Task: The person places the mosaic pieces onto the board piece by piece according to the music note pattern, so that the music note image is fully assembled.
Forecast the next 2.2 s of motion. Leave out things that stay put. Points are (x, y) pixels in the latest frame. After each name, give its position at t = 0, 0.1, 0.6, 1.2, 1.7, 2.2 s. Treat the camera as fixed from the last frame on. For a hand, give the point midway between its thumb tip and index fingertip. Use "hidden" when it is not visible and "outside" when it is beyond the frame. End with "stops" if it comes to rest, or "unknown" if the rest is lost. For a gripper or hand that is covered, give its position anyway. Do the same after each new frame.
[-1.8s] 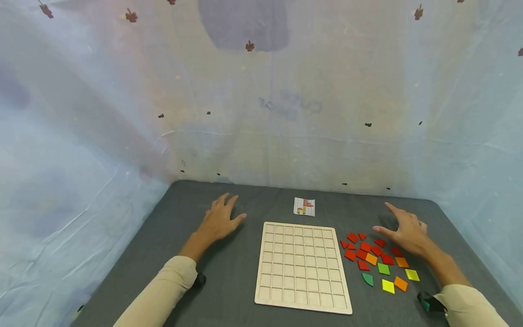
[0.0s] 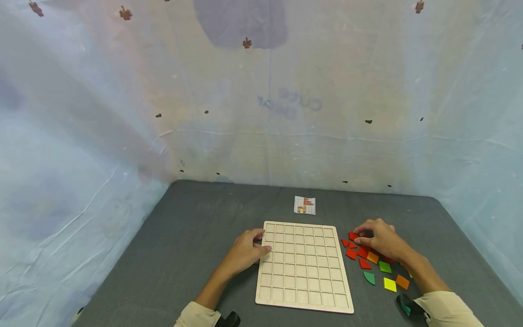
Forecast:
red square tile: (353, 236) (353, 235) (342, 231) (324, 230) (312, 229) (304, 230)
left hand: (265, 240) (265, 241) (261, 247) stops
right hand: (351, 239) (350, 238) (340, 234) (322, 233) (310, 232) (302, 232)

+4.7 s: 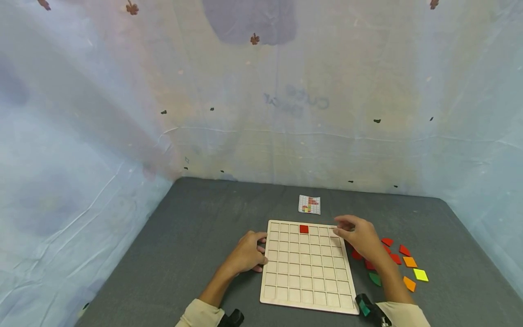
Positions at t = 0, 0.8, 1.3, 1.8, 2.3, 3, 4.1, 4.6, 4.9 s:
small red triangle tile: hidden hidden hidden (370, 237) (367, 236) (366, 235) (349, 229) (338, 229) (332, 229)
right hand: (333, 226) (356, 227) (367, 233) (367, 238) (364, 238) (363, 239) (345, 232) (332, 234) (326, 233)

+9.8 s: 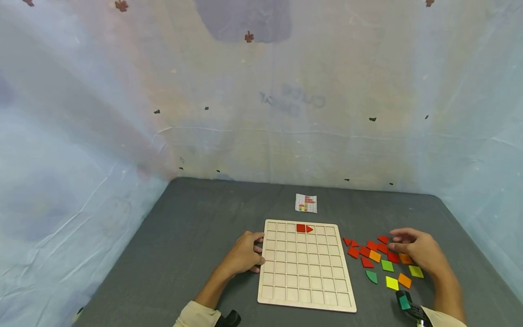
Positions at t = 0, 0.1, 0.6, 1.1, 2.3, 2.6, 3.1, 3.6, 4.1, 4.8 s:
red square tile: (382, 248) (382, 248) (383, 247) (382, 245) (368, 224) (353, 226) (335, 228) (326, 231) (317, 232) (307, 236)
right hand: (388, 241) (385, 244) (383, 249) (381, 247) (365, 229) (351, 230) (333, 232) (324, 234) (315, 236) (305, 239)

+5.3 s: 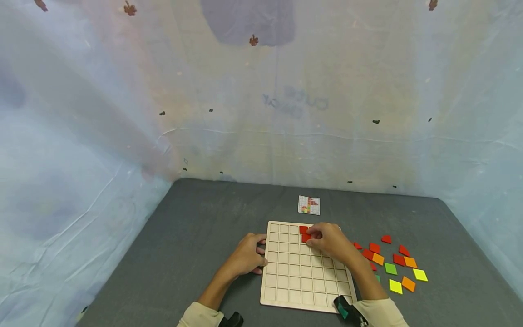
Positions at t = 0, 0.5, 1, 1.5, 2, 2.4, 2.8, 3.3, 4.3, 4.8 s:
red square tile: (375, 248) (375, 248) (375, 248) (375, 248) (375, 248) (375, 248) (375, 248) (375, 245) (368, 240) (358, 238)
right hand: (304, 241) (303, 240) (315, 238) (334, 237) (356, 238) (369, 241) (372, 242) (374, 247) (367, 244) (357, 242)

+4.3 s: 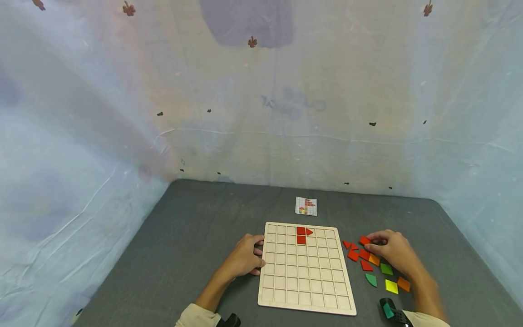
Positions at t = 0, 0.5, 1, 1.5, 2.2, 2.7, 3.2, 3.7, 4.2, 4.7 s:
red square tile: (364, 241) (354, 238) (344, 238) (333, 238) (319, 240) (317, 242) (313, 242) stops
right hand: (363, 244) (353, 243) (343, 241) (331, 242) (319, 244) (316, 246) (314, 244) (311, 251) (314, 247) (339, 239)

